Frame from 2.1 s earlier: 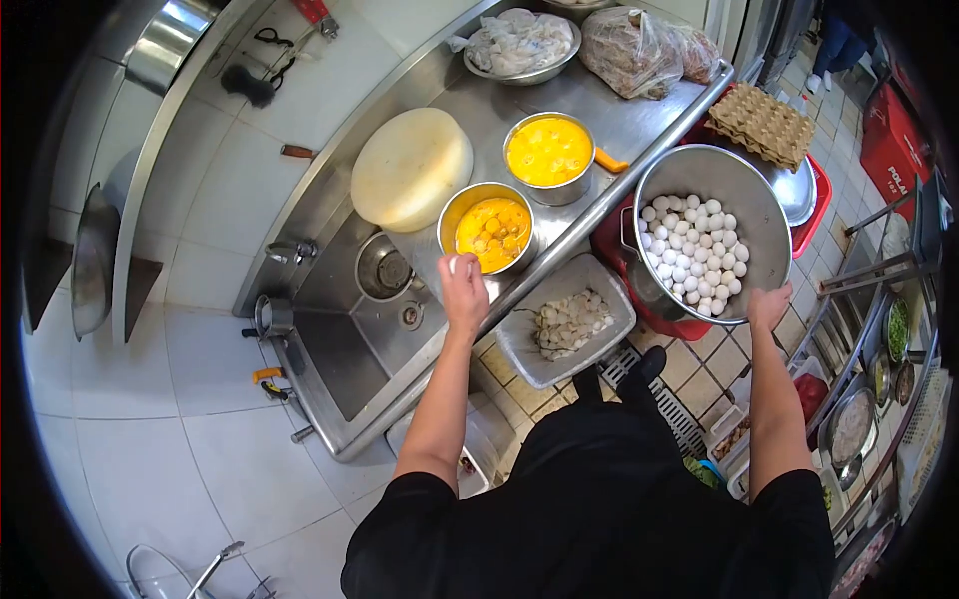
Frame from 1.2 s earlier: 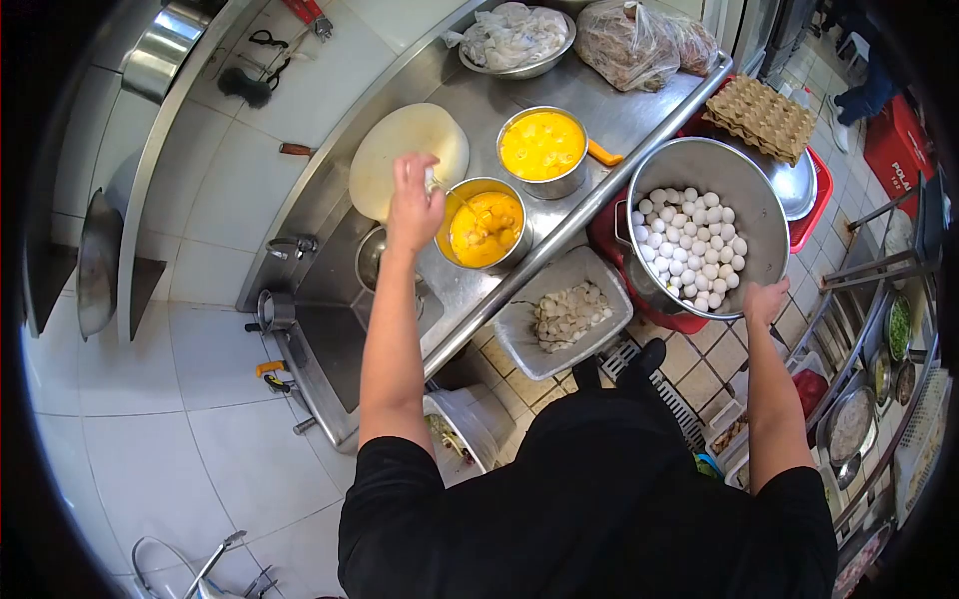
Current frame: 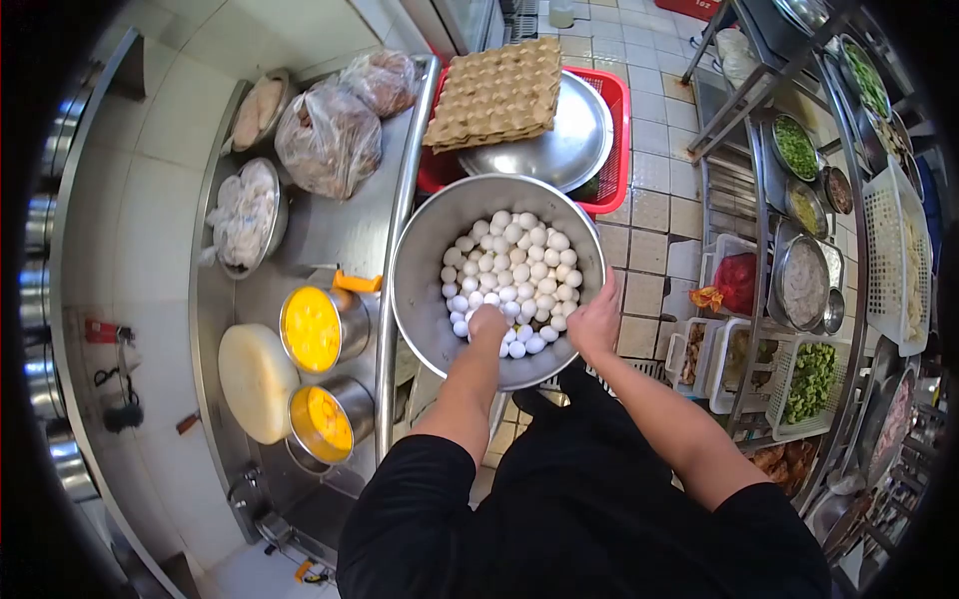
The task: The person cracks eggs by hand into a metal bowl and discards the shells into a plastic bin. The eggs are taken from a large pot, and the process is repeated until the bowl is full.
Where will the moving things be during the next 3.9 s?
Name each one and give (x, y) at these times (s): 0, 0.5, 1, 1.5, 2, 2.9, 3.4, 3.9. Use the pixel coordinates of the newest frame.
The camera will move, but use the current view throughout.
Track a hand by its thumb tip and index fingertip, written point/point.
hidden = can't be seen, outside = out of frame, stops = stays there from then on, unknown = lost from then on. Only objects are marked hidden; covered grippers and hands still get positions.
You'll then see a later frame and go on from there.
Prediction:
white egg: hidden (503, 327) (359, 416) (309, 478) (306, 434) hidden hidden hidden
left hand: (510, 327)/(494, 318) (512, 327)/(503, 316) (376, 418)/(364, 402) (323, 469)/(316, 465) (313, 437)/(303, 427) (427, 417)/(417, 411) (510, 259)/(494, 238) (526, 263)/(515, 254)

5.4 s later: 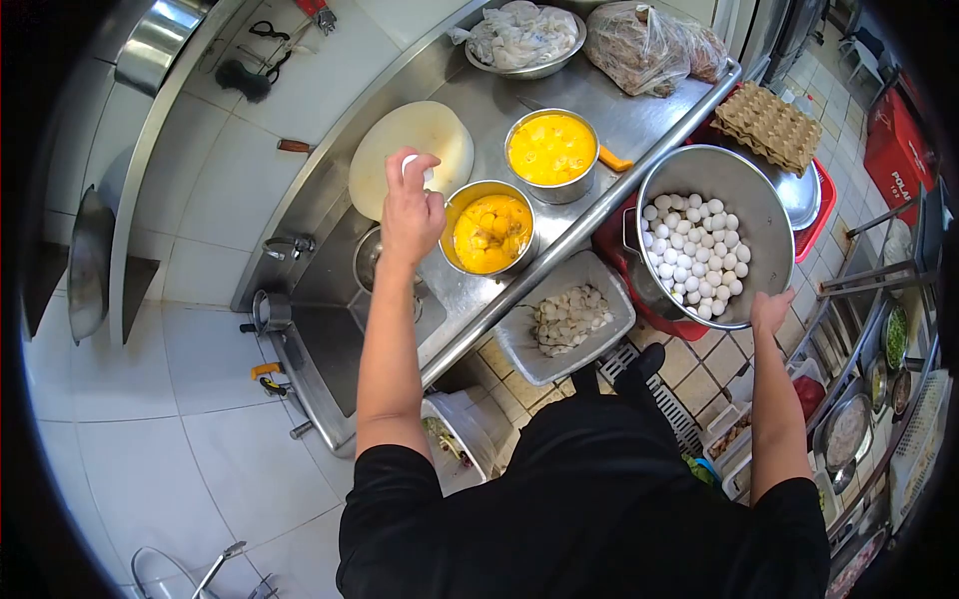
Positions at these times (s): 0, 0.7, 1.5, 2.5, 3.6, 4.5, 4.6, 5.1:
white egg: hidden hidden (718, 234) (462, 248) hidden hidden hidden hidden
white egg: hidden hidden hidden hidden hidden (692, 300) (695, 277) (466, 265)
left hand: (438, 201)/(444, 170) (666, 248)/(668, 226) (729, 241)/(720, 234) (471, 247)/(470, 236) (614, 281)/(612, 269) (697, 305)/(693, 309) (700, 289)/(699, 287) (483, 267)/(480, 255)

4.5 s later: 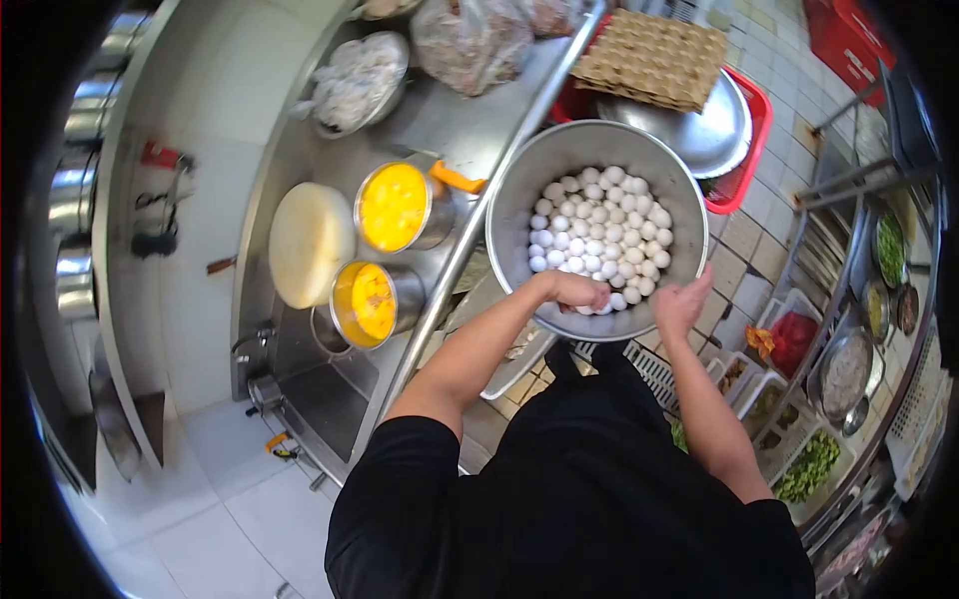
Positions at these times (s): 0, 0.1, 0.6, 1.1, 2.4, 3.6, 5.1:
white egg: (587, 307) (564, 298) (354, 347) (355, 322) hidden hidden hidden
white egg: hidden hidden hidden hidden hidden (370, 321) (345, 331)
left hand: (592, 313)/(593, 314) (570, 313)/(574, 306) (367, 345)/(361, 336) (362, 319)/(358, 315) (574, 278)/(575, 270) (390, 321)/(380, 302) (368, 331)/(351, 319)

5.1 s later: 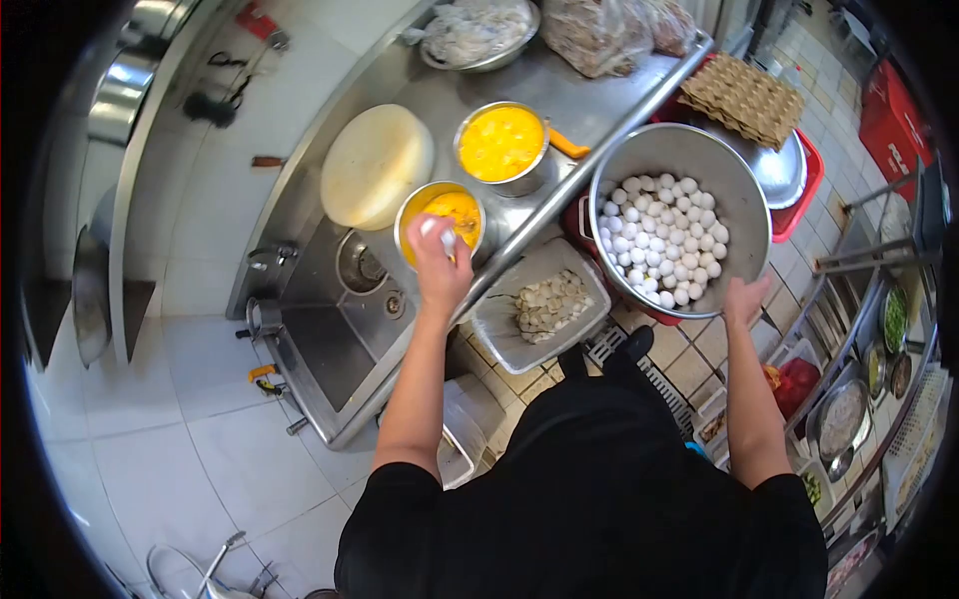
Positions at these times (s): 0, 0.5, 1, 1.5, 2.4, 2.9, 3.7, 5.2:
white egg: hidden hidden hidden (583, 231) (426, 239) (396, 204) (473, 231) hidden
left hand: (461, 242)/(455, 220) (660, 258)/(654, 250) (641, 305)/(640, 295) (597, 243)/(603, 226) (431, 237)/(430, 231) (406, 220)/(404, 193) (491, 234)/(482, 215) (625, 257)/(632, 233)

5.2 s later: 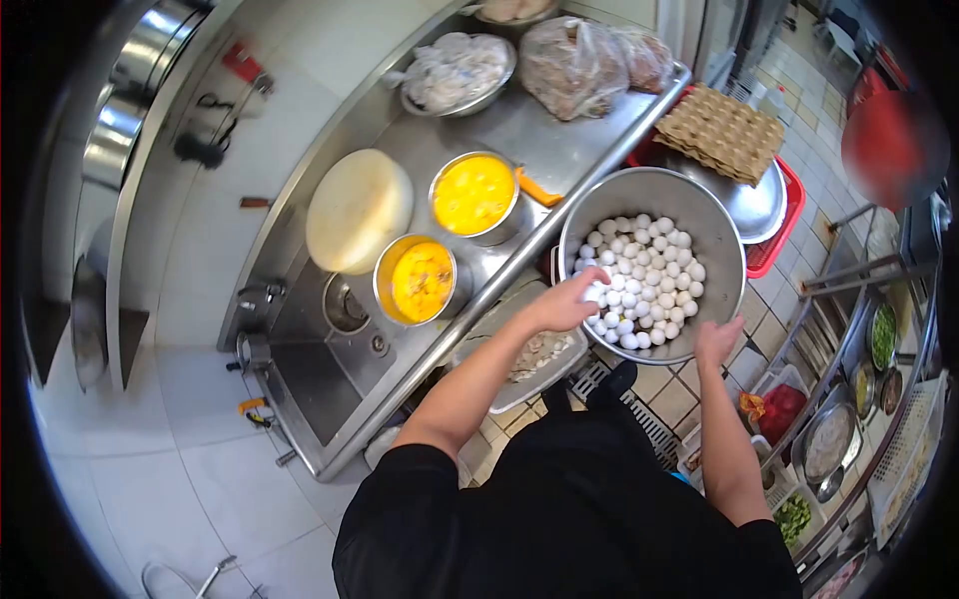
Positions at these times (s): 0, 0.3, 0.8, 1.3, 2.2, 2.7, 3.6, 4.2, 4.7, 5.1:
white egg: (593, 294) (387, 305) (398, 292) (358, 257) hidden hidden hidden hidden hidden hidden
white egg: hidden hidden hidden hidden hidden (660, 225) (388, 305) (383, 311) (373, 264) (401, 297)
left hand: (591, 309)/(600, 284) (415, 313)/(414, 301) (404, 294)/(400, 283) (378, 275)/(373, 250) (652, 261)/(649, 250) (673, 227)/(658, 219) (413, 309)/(411, 299) (395, 306)/(390, 301) (380, 279)/(382, 256) (414, 301)/(412, 281)

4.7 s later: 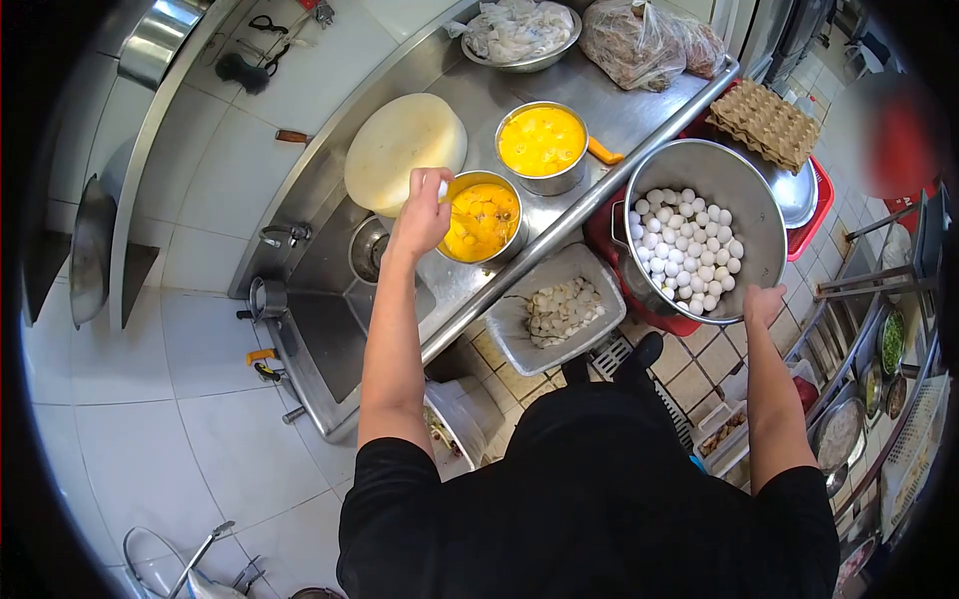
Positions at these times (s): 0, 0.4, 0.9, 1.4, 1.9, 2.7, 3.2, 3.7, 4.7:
white egg: (442, 189) (477, 220) hidden hidden hidden hidden hidden hidden hidden
white egg: hidden hidden hidden (722, 219) (711, 230) (445, 241) (457, 237) (455, 200) hidden
left hand: (447, 205)/(454, 180) (489, 227)/(494, 204) (637, 241)/(635, 236) (732, 230)/(716, 212) (721, 236)/(713, 227) (468, 249)/(465, 232) (463, 235)/(462, 227) (461, 202)/(459, 179) (734, 261)/(740, 245)

